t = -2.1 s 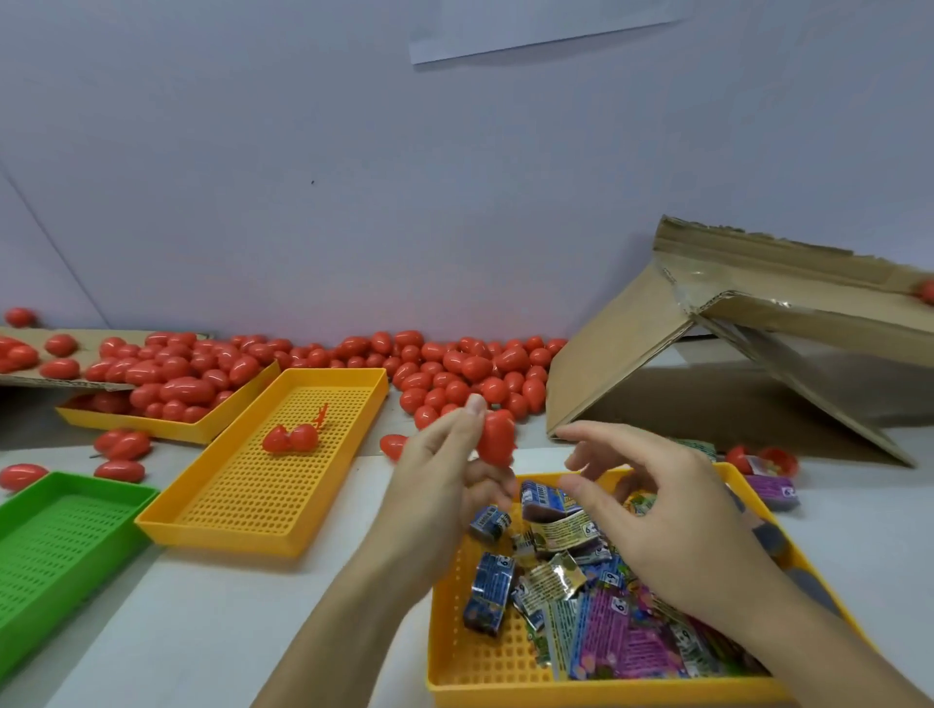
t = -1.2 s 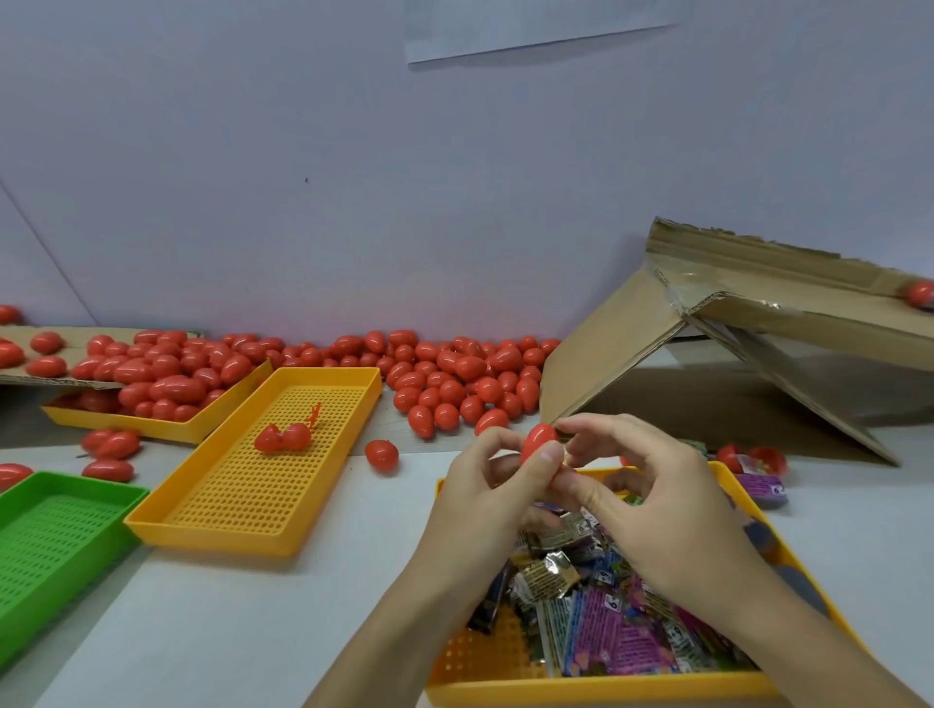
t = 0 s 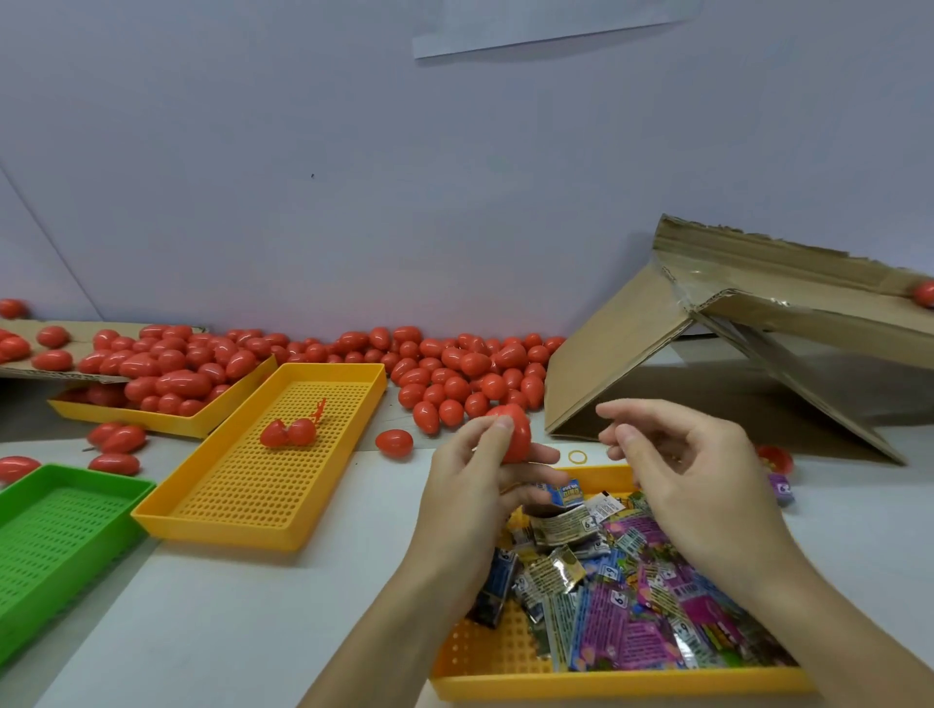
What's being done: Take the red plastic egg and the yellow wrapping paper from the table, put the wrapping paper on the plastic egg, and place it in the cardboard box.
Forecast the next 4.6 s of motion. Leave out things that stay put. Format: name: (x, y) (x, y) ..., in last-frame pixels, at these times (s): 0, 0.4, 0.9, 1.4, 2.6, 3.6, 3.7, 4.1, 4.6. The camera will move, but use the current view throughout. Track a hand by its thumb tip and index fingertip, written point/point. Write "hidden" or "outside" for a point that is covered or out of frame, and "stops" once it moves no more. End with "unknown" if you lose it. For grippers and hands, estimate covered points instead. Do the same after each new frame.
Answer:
red plastic egg: (509, 434) (498, 436) (499, 436) (499, 437) (504, 469) (509, 470) (511, 472) (507, 470) (518, 478)
yellow wrapping paper: (555, 572) (555, 572) (538, 591) (533, 584) (558, 443) (580, 453) (581, 454) (583, 464) (578, 469)
left hand: (506, 415)/(529, 422) (499, 419)/(508, 426) (503, 422)/(511, 425) (502, 422)/(510, 425) (565, 444)/(568, 463) (560, 445)/(578, 474) (565, 448)/(577, 469) (559, 445)/(569, 465) (568, 466)/(575, 478)
right hand: (618, 429)/(597, 413) (523, 604)/(514, 564) (509, 618)/(513, 564) (517, 572)/(510, 579) (586, 448)/(567, 450) (592, 435)/(573, 439) (592, 433)/(574, 439) (589, 440)/(573, 443) (585, 447)/(565, 448)

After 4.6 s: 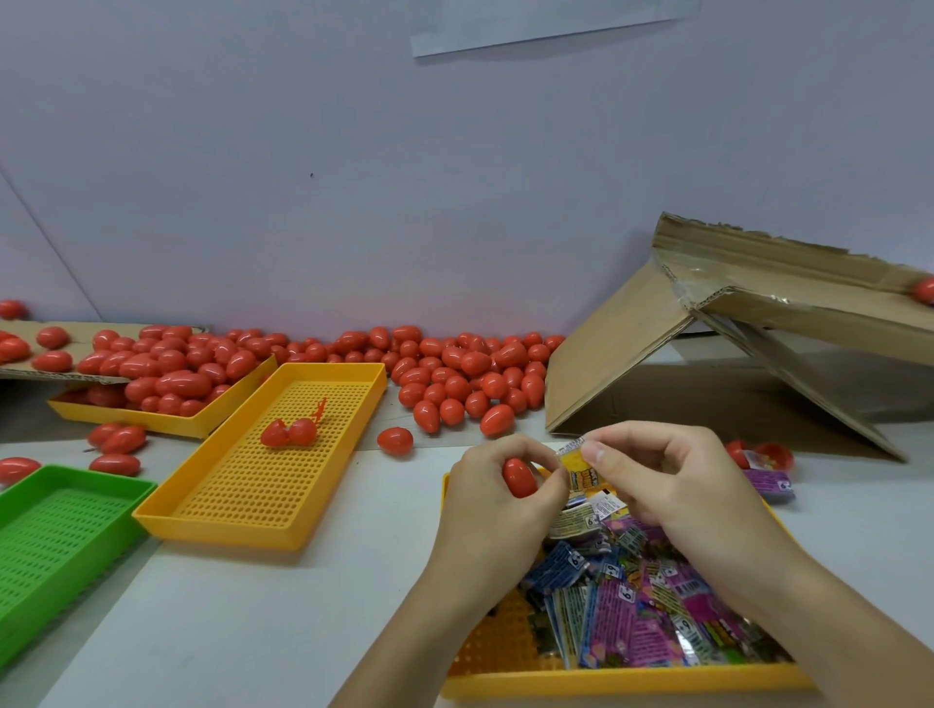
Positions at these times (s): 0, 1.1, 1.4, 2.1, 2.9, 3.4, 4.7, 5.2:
red plastic egg: (520, 476) (555, 453) (565, 457) (564, 461) (569, 463) (569, 466) (575, 459) (577, 461)
yellow wrapping paper: (579, 467) (605, 433) (597, 433) (582, 442) (591, 441) (589, 442) (573, 441) (575, 446)
left hand: (569, 465)/(576, 476) (586, 465)/(560, 437) (593, 470)/(578, 435) (596, 475)/(565, 441) (595, 475)/(574, 447) (595, 480)/(576, 446) (569, 439)/(571, 441) (576, 441)/(594, 458)
right hand: (586, 445)/(566, 446) (619, 417)/(607, 419) (611, 423)/(595, 422) (594, 446)/(584, 401) (602, 454)/(586, 430) (596, 456)/(583, 433) (558, 487)/(559, 427) (564, 488)/(554, 431)

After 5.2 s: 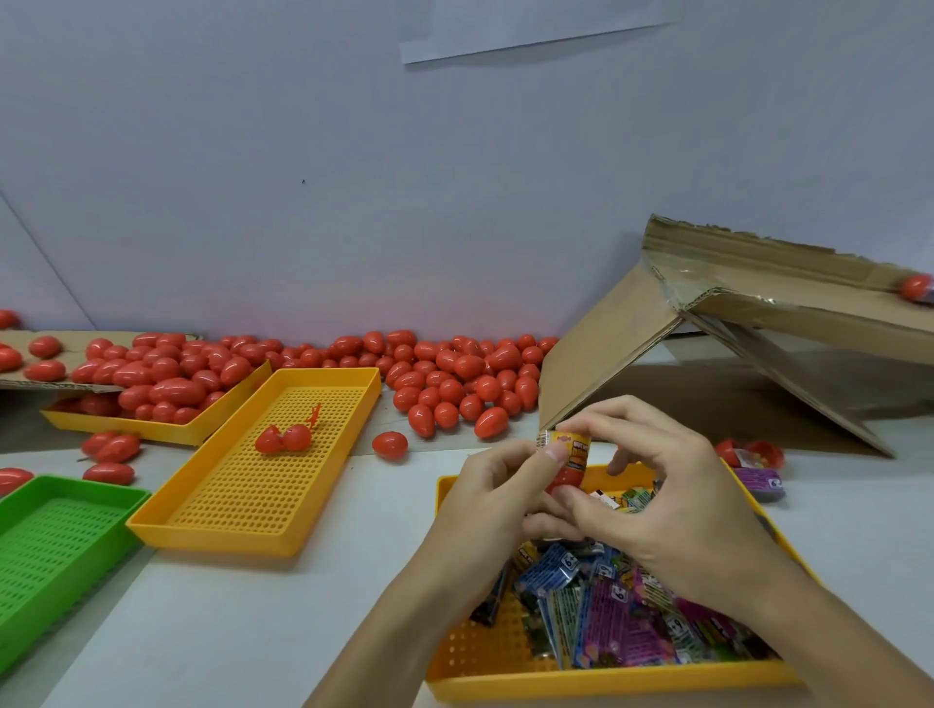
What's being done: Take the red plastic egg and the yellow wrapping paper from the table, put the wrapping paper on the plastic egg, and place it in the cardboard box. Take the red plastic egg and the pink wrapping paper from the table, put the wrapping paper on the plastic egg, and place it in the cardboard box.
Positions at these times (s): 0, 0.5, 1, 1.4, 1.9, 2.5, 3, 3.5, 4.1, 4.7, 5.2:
red plastic egg: (568, 463) (563, 463) (563, 465) (566, 466) (563, 465) (561, 461) (563, 459) (557, 449) (569, 356) (868, 277) hidden
yellow wrapping paper: (566, 448) (557, 450) (565, 460) (568, 464) (568, 472) (563, 459) (563, 458) (557, 446) (555, 343) hidden hidden
red plastic egg: (490, 423) (490, 423) (490, 423) (490, 423) (490, 423) (490, 423) (490, 423) (490, 423) (490, 423) (490, 423) (507, 435)
left hand: (567, 444)/(586, 459) (572, 451)/(589, 492) (551, 437)/(601, 472) (557, 440)/(598, 494) (571, 450)/(584, 458) (549, 435)/(572, 465) (546, 446)/(583, 462) (557, 440)/(552, 442) (577, 337)/(550, 346) (542, 312)/(553, 328) (495, 418)/(487, 407)
right hand: (555, 490)/(545, 434) (557, 485)/(544, 432) (551, 493)/(541, 433) (553, 493)/(540, 434) (554, 496)/(538, 435) (554, 496)/(545, 427) (553, 500)/(546, 416) (558, 477)/(548, 405) (589, 435)/(572, 405) (579, 453)/(559, 428) (572, 466)/(548, 441)

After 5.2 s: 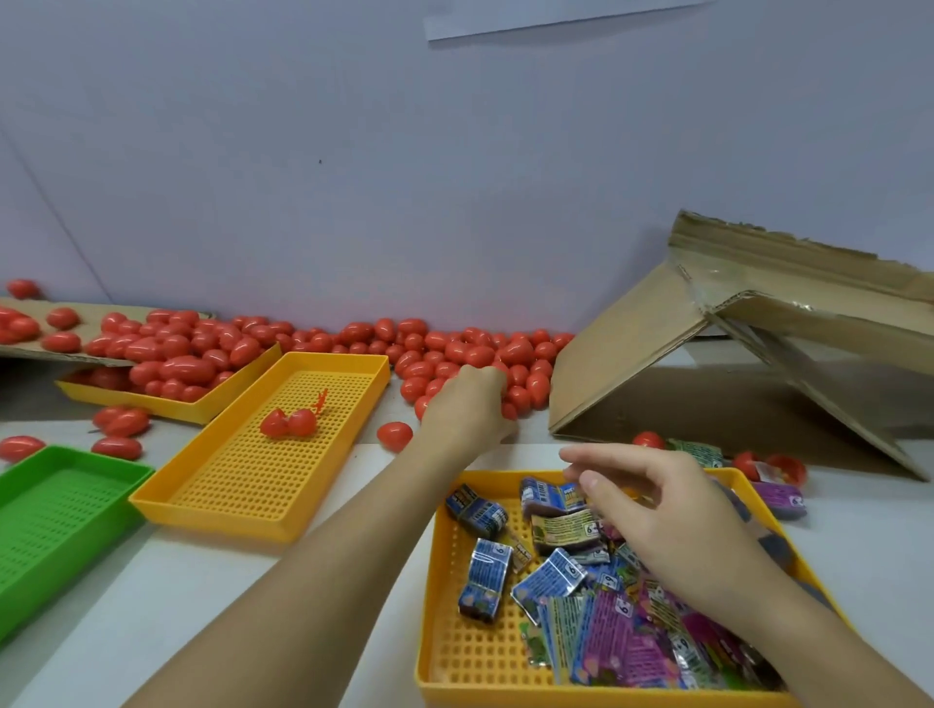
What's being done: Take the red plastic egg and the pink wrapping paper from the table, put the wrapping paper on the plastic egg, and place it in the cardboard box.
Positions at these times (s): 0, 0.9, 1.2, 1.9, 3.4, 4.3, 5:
red plastic egg: (516, 433) (556, 468) (513, 455) (613, 433) (557, 471) (507, 484) (505, 481)
pink wrapping paper: (607, 636) (607, 636) (607, 636) (607, 636) hidden (573, 481) (571, 457)
left hand: (504, 414)/(496, 403) (571, 477)/(562, 449) (520, 440)/(527, 430) (609, 523)/(571, 493) (585, 492)/(574, 438) (572, 471)/(572, 481) (557, 459)/(553, 445)
right hand: (581, 471)/(558, 443) (582, 467)/(563, 436) (579, 490)/(561, 493) (619, 425)/(621, 415) (589, 455)/(568, 456) (582, 453)/(561, 472) (586, 441)/(566, 465)

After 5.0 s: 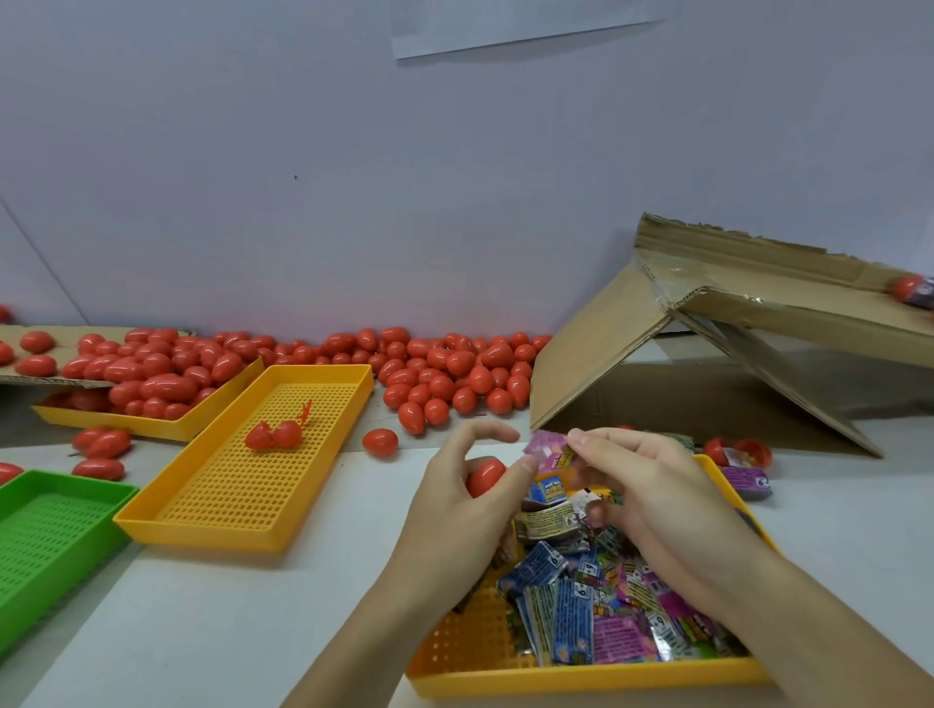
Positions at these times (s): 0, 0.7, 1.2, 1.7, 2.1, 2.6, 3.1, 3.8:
red plastic egg: (486, 477) (490, 480) (496, 488) (512, 503) (516, 508) (522, 470) (534, 468) (538, 459)
pink wrapping paper: (547, 451) (552, 463) (553, 493) (571, 522) (574, 523) (586, 444) (563, 448) (557, 440)
left hand: (534, 453)/(530, 440) (553, 468)/(548, 472) (551, 478)/(554, 504) (578, 504)/(572, 522) (580, 512)/(574, 526) (543, 475)/(547, 452) (564, 480)/(545, 451) (555, 477)/(521, 441)
right hand: (560, 435)/(543, 459) (559, 442)/(538, 458) (565, 475)/(531, 443) (554, 473)/(548, 522) (553, 504)/(575, 549) (592, 415)/(581, 460) (575, 432)/(554, 452) (573, 436)/(561, 417)

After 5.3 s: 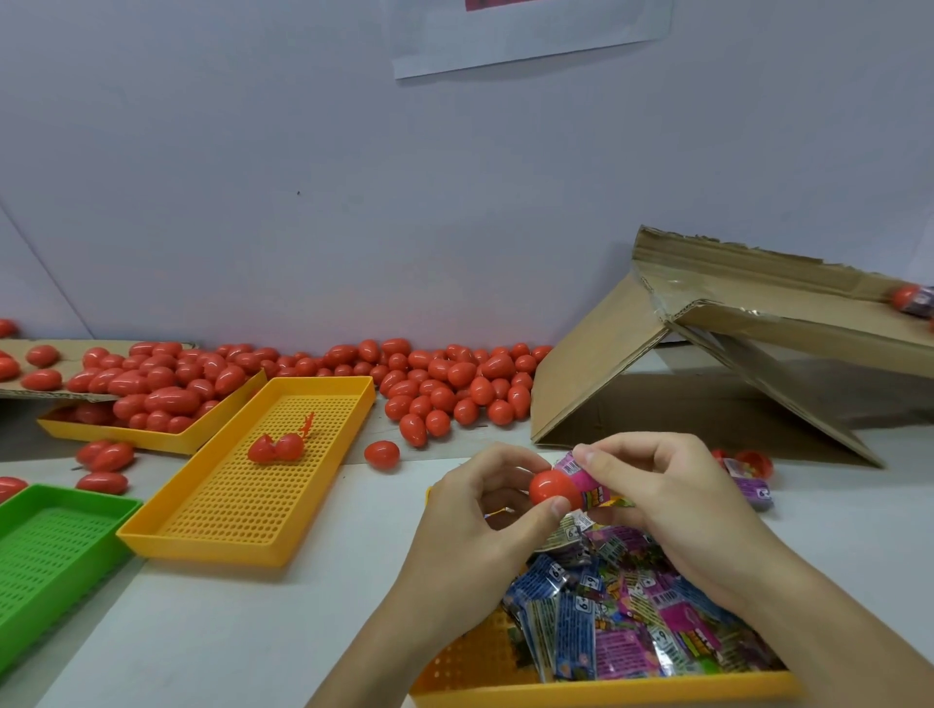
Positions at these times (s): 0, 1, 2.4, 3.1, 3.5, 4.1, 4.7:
red plastic egg: (553, 489) (544, 486) (544, 484) (529, 492) stops
pink wrapping paper: (581, 476) (566, 470) (541, 465) (533, 480) (532, 479) (538, 489) (531, 492)
left hand: (568, 502)/(556, 470) (560, 495)/(561, 459) (545, 470)/(550, 459) (557, 487)/(572, 502) (556, 477)/(567, 501) (527, 456)/(574, 472) (525, 451)/(567, 498)
right hand: (580, 456)/(557, 464) (568, 465)/(552, 459) (525, 511)/(525, 447) (524, 531)/(511, 456) (532, 521)/(523, 461) (523, 523)/(517, 464) (517, 526)/(507, 466)

